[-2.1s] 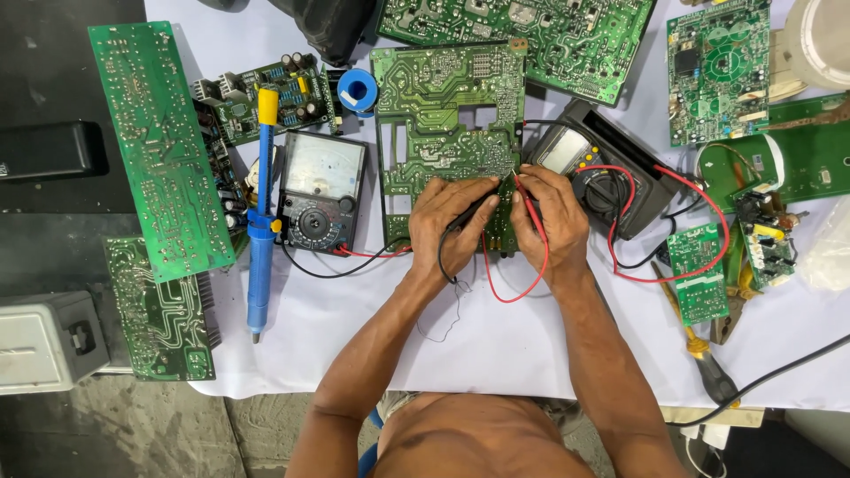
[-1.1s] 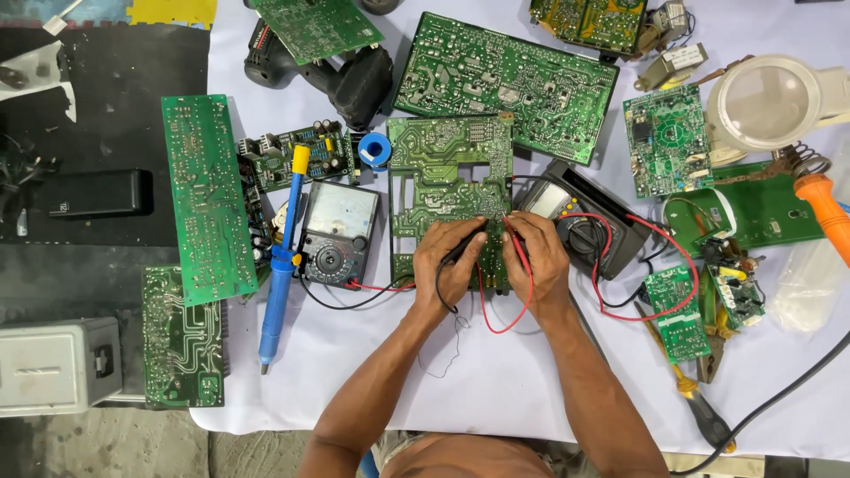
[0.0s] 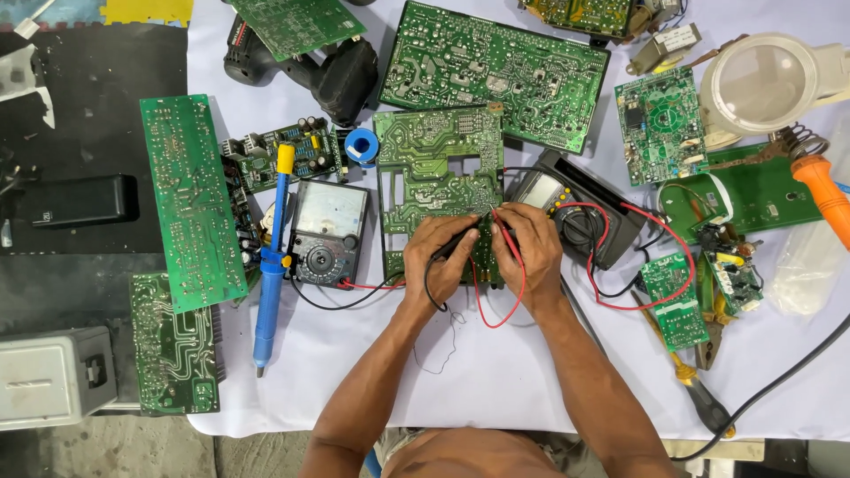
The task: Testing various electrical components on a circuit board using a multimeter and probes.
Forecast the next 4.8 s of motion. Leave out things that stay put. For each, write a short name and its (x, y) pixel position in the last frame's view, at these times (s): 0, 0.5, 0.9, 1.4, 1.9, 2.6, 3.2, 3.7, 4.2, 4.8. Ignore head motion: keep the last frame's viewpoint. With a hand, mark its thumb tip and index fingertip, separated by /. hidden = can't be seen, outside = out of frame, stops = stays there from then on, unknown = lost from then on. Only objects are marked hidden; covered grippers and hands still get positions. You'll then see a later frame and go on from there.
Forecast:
black multimeter probe: (454, 242) (452, 241) (450, 239) (447, 240) (447, 241) (448, 240) (449, 237) (450, 235) (442, 222) (441, 222)
red multimeter probe: (509, 239) (511, 244) (506, 240) (501, 242) (500, 243) (500, 234) (496, 230) stops
left hand: (476, 229)/(476, 218) (472, 229)/(471, 216) (468, 228)/(468, 215) (466, 228)/(465, 214) (465, 227)/(464, 213) (468, 223)/(466, 210) (466, 219)/(463, 206) (465, 218)/(464, 204) (462, 210)/(461, 195) (462, 207)/(463, 195)
right hand: (493, 223)/(495, 213) (496, 228)/(497, 220) (493, 224)/(493, 214) (482, 227)/(486, 214) (481, 226)/(482, 216) (481, 216)/(484, 207) (480, 211)/(483, 199) (479, 210)/(483, 199) stops

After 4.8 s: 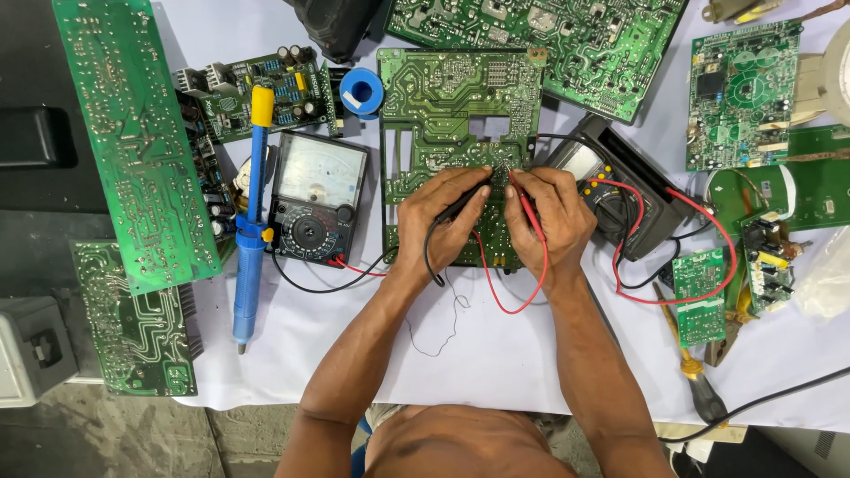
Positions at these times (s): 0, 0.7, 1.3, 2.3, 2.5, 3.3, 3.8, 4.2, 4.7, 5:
red multimeter probe: (527, 207) (526, 207) (526, 205) (531, 213) stops
left hand: (487, 186)/(490, 171) (494, 185)/(499, 170) (489, 189)/(494, 175) (489, 192)/(492, 178) (489, 195)/(494, 181) (493, 192)/(498, 178) (487, 196)/(491, 182) stops
right hand: (510, 181)/(512, 174) (512, 181)/(514, 171) (514, 182)/(516, 172) (515, 189)/(513, 181) (519, 189)/(519, 183) (518, 189)/(518, 182) (518, 190)/(515, 184) stops

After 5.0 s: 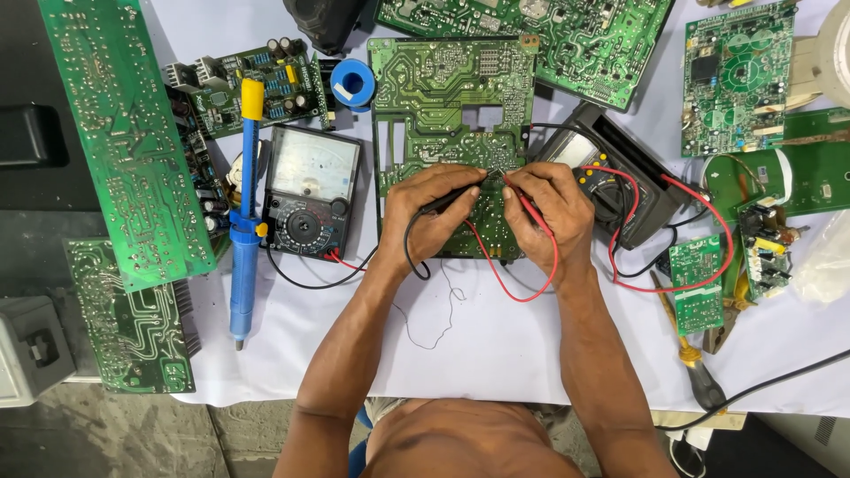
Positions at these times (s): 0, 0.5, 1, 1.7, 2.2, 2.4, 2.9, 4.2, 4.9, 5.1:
right hand: (508, 184)/(508, 178) (503, 184)/(503, 176) (505, 182)/(504, 174) (500, 173)/(501, 159) (505, 176)/(506, 166) (504, 187)/(504, 179) (507, 193)/(506, 185) stops

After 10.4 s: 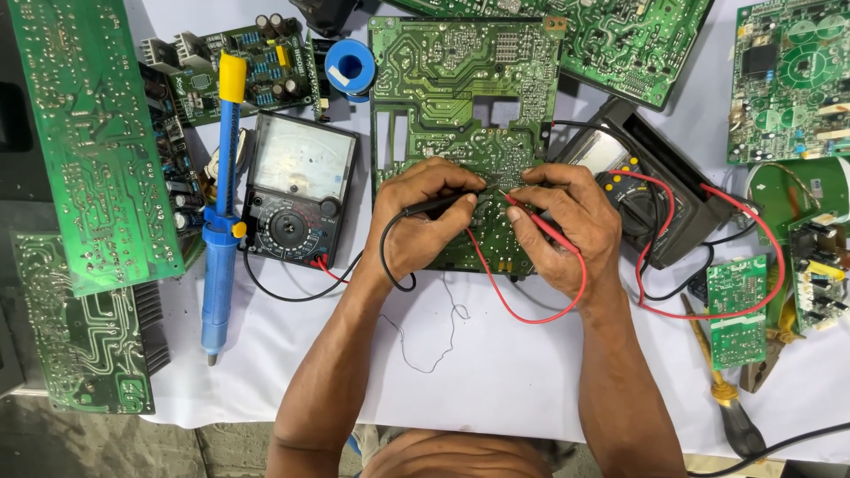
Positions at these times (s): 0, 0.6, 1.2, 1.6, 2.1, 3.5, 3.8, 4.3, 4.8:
black multimeter probe: (433, 203) (435, 203) (437, 205) (440, 204) (440, 204) (446, 210) stops
red multimeter probe: (543, 226) (542, 224) (541, 223) (544, 223) (548, 226) (559, 224) (560, 225) (562, 221) (557, 218)
left hand: (473, 194)/(483, 184) (474, 193)/(483, 183) (475, 193)/(485, 185) (479, 195)/(489, 184) (478, 195)/(488, 184) (484, 200)/(492, 189) (487, 201)/(497, 188) stops
right hand: (514, 205)/(515, 196) (514, 204)/(515, 195) (514, 203)/(515, 195) (515, 202)/(517, 194) (518, 202)/(521, 195) (532, 199)/(532, 199) (533, 201)/(535, 197) (533, 199)/(534, 190) (531, 199)/(529, 185)

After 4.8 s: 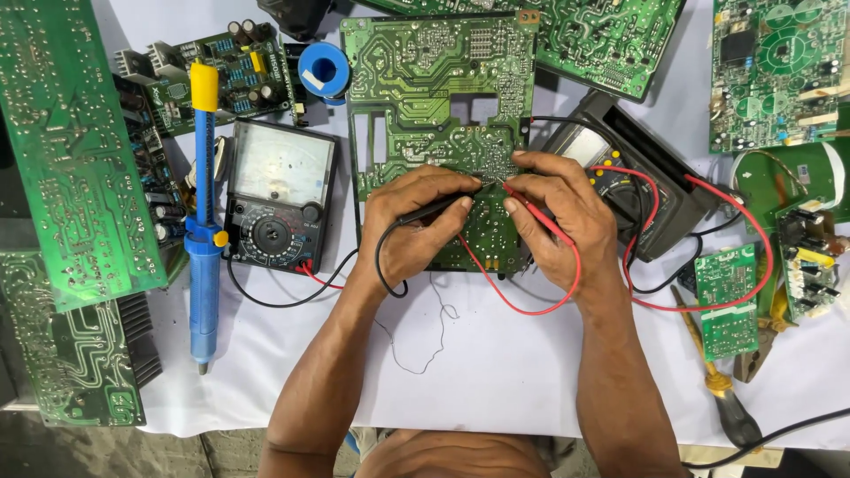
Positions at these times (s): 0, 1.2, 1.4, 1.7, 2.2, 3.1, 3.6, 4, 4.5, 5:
black multimeter probe: (430, 208) (426, 205) (424, 205) (422, 203) (433, 206) (435, 205) (437, 208) (442, 209) (448, 211) (438, 211)
right hand: (511, 197)/(509, 183) (501, 204)/(502, 195) (507, 197)/(506, 183) (509, 196)/(508, 184) (508, 192)/(507, 180) (501, 194)/(502, 177) (512, 184)/(516, 170) (514, 182)/(516, 170) (508, 183)/(509, 166) (512, 196)/(513, 184)

